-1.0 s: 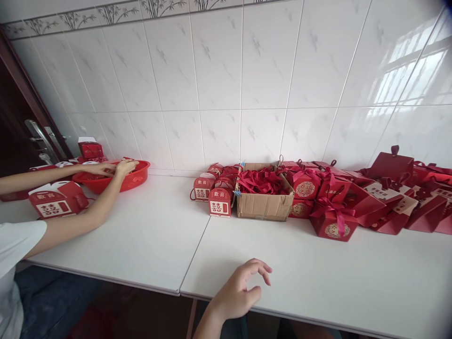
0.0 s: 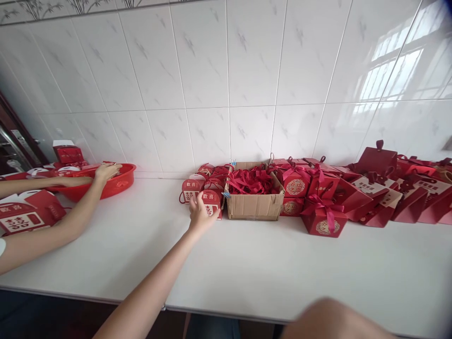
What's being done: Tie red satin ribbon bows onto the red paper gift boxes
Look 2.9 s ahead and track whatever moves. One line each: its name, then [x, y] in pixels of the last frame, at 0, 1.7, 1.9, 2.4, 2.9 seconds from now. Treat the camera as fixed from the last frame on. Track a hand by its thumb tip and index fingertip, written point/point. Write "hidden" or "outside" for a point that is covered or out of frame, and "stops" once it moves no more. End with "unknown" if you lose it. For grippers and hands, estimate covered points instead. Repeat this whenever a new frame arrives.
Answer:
red paper gift box with cord handle: [210, 202] [241, 230] [262, 235] [259, 228] [261, 229]
left hand: [218, 211]/[204, 194] [235, 250]/[219, 205] [251, 264]/[248, 215] [243, 241]/[246, 220] [245, 237]/[247, 215]
right hand: outside/[258, 326] [274, 219]/[271, 221] [273, 222]/[270, 223] [278, 214]/[275, 226] [273, 218]/[275, 228]

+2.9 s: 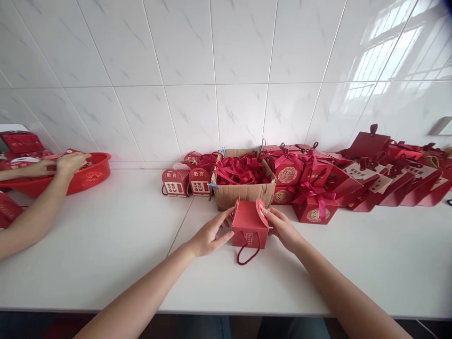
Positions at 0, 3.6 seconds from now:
left hand: [232, 231]/[235, 207] [254, 207]/[249, 209]

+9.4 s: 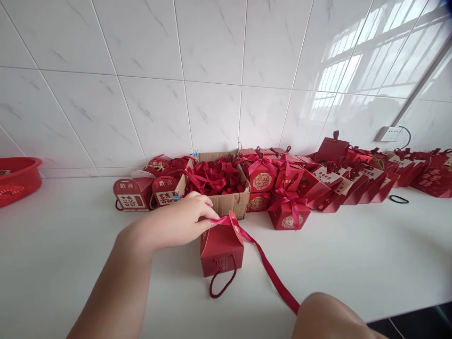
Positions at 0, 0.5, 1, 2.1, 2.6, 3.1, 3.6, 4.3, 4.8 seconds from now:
red paper gift box with cord handle: [222, 247] [223, 246] hidden [207, 255] [207, 255] [207, 255] [209, 260] [217, 259] [217, 260]
red satin ribbon: [264, 260] [265, 256] hidden [226, 257] [232, 252] [234, 250] [237, 251] [240, 252] [249, 248]

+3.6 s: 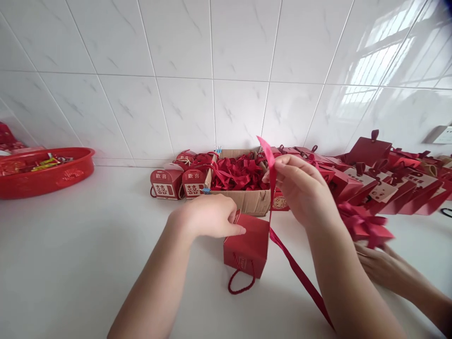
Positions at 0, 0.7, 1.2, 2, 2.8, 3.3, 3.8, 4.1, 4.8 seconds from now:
red paper gift box with cord handle: [246, 245] [252, 246] [253, 246] [253, 248] [247, 255] [247, 255] [247, 255] [244, 259] [242, 248]
red satin ribbon: [275, 239] [278, 241] [280, 240] [279, 240] [280, 244] [275, 239] [258, 227] [250, 232] [243, 226]
left hand: [244, 232]/[224, 231] [230, 223]/[222, 223] [226, 224]/[224, 227] [236, 217]/[225, 227] [229, 183]/[217, 197] [216, 158]/[223, 175] [196, 155]/[209, 162] [187, 152]/[199, 158] [213, 155]/[216, 150]
right hand: [276, 164]/[276, 171] [286, 171]/[286, 164] [259, 211]/[254, 211] [255, 216]/[248, 214] [297, 238]/[289, 241] [284, 266]/[275, 267] [303, 223]/[301, 208] [292, 191]/[291, 191] [278, 163]/[285, 177]

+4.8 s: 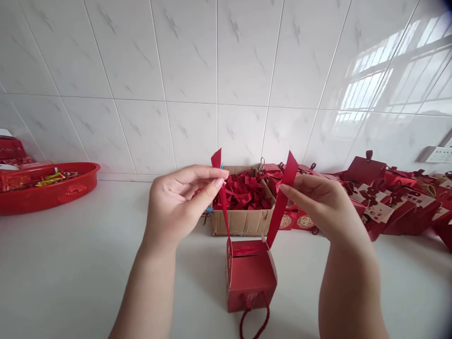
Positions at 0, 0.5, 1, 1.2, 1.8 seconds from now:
left hand: [223, 182]/[226, 177] [239, 180]/[226, 175] [250, 179]/[241, 183] [242, 177]/[234, 180] [239, 180]/[240, 180]
right hand: [281, 188]/[288, 200] [284, 186]/[280, 194] [260, 199]/[254, 207] [269, 192]/[260, 193] [285, 186]/[282, 187]

